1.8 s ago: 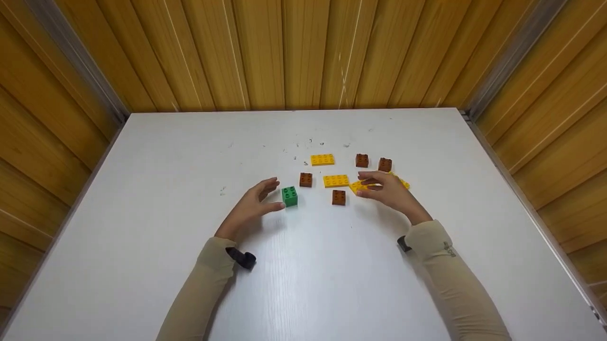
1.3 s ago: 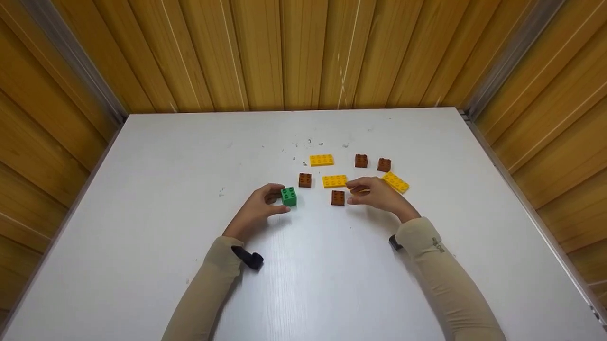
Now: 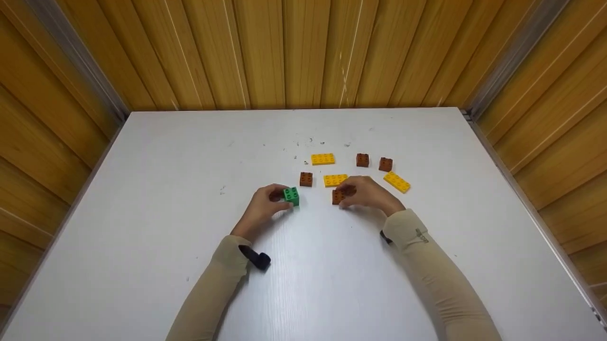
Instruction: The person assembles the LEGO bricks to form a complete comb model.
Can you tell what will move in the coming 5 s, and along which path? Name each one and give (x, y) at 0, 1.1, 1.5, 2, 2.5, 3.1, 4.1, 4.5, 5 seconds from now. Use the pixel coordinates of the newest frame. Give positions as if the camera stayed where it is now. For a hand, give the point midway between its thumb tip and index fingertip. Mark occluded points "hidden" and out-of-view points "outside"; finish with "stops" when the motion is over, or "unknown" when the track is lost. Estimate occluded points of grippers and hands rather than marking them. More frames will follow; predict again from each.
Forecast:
green square brick: (291, 196) (305, 202) (307, 202) (307, 202) (307, 203) stops
brown square brick: (339, 197) (339, 194) (336, 190) (325, 189) (316, 191) (310, 192) (308, 196) stops
left hand: (296, 202) (309, 207) stops
right hand: (343, 201) (343, 196) (341, 193) (330, 193) (321, 196) (314, 197) stops

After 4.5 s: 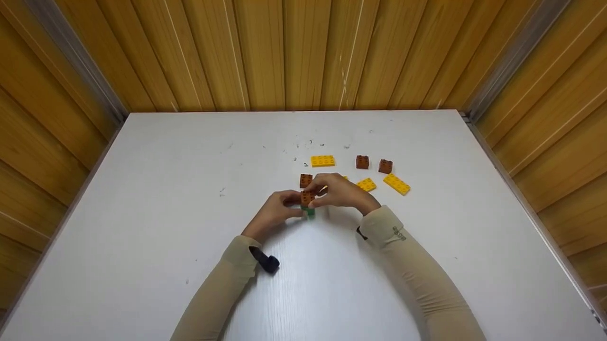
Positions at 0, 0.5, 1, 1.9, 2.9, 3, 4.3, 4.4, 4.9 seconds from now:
right hand: (313, 203) (313, 204) (313, 204) (314, 204) (314, 204) (315, 203) (338, 185) stops

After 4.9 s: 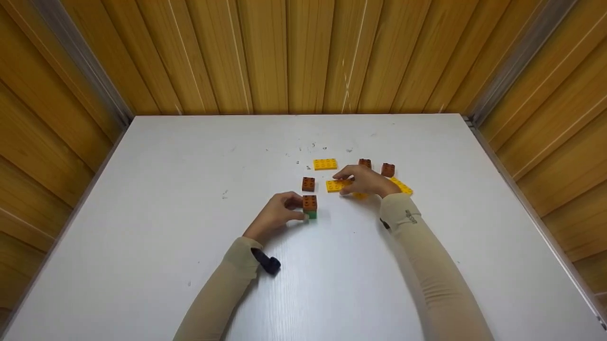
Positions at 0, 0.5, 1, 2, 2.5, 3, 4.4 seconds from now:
yellow rectangular plate: (339, 186) (338, 186) (337, 186) (336, 186) (334, 185) (332, 186) (321, 194)
right hand: (342, 189) (338, 191) (337, 191) (336, 191) (333, 190) (332, 191) (321, 201)

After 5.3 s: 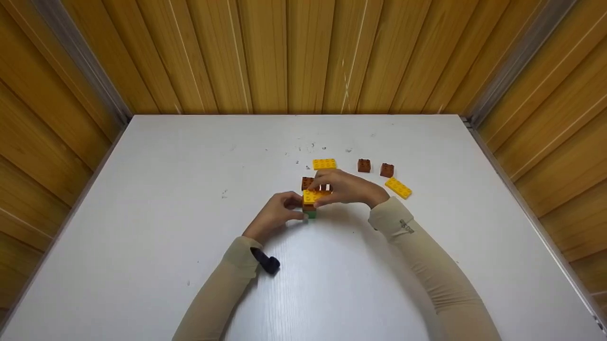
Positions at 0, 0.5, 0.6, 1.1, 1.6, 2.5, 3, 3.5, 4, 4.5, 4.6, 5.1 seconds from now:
right hand: (316, 203) (315, 205) (315, 205) (316, 205) (317, 206) (316, 206) (316, 205) (316, 205) (317, 203) (322, 196) (323, 194) (330, 184)

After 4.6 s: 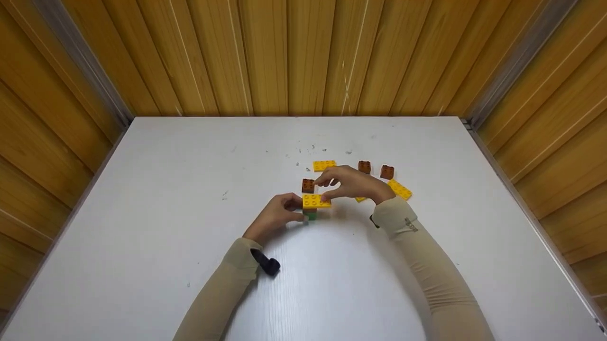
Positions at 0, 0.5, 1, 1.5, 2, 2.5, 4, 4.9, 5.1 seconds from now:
right hand: (323, 196) (330, 186) (345, 173) (358, 170) (365, 170) (367, 170) (362, 178) stops

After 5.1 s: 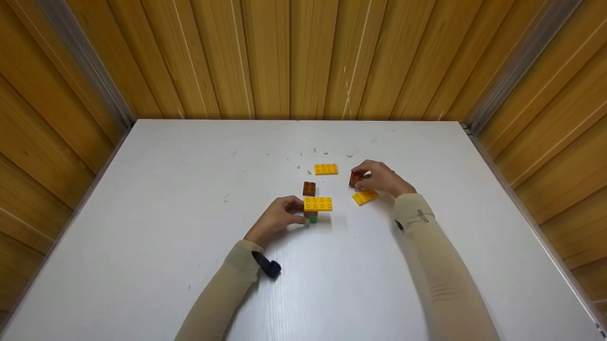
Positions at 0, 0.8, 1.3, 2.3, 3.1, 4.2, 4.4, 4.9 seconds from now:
brown square brick: (357, 179) (348, 178) (342, 179) (326, 185) (315, 194) (311, 199) stops
right hand: (359, 181) (351, 182) (344, 184) (328, 190) (319, 199) (315, 204) stops

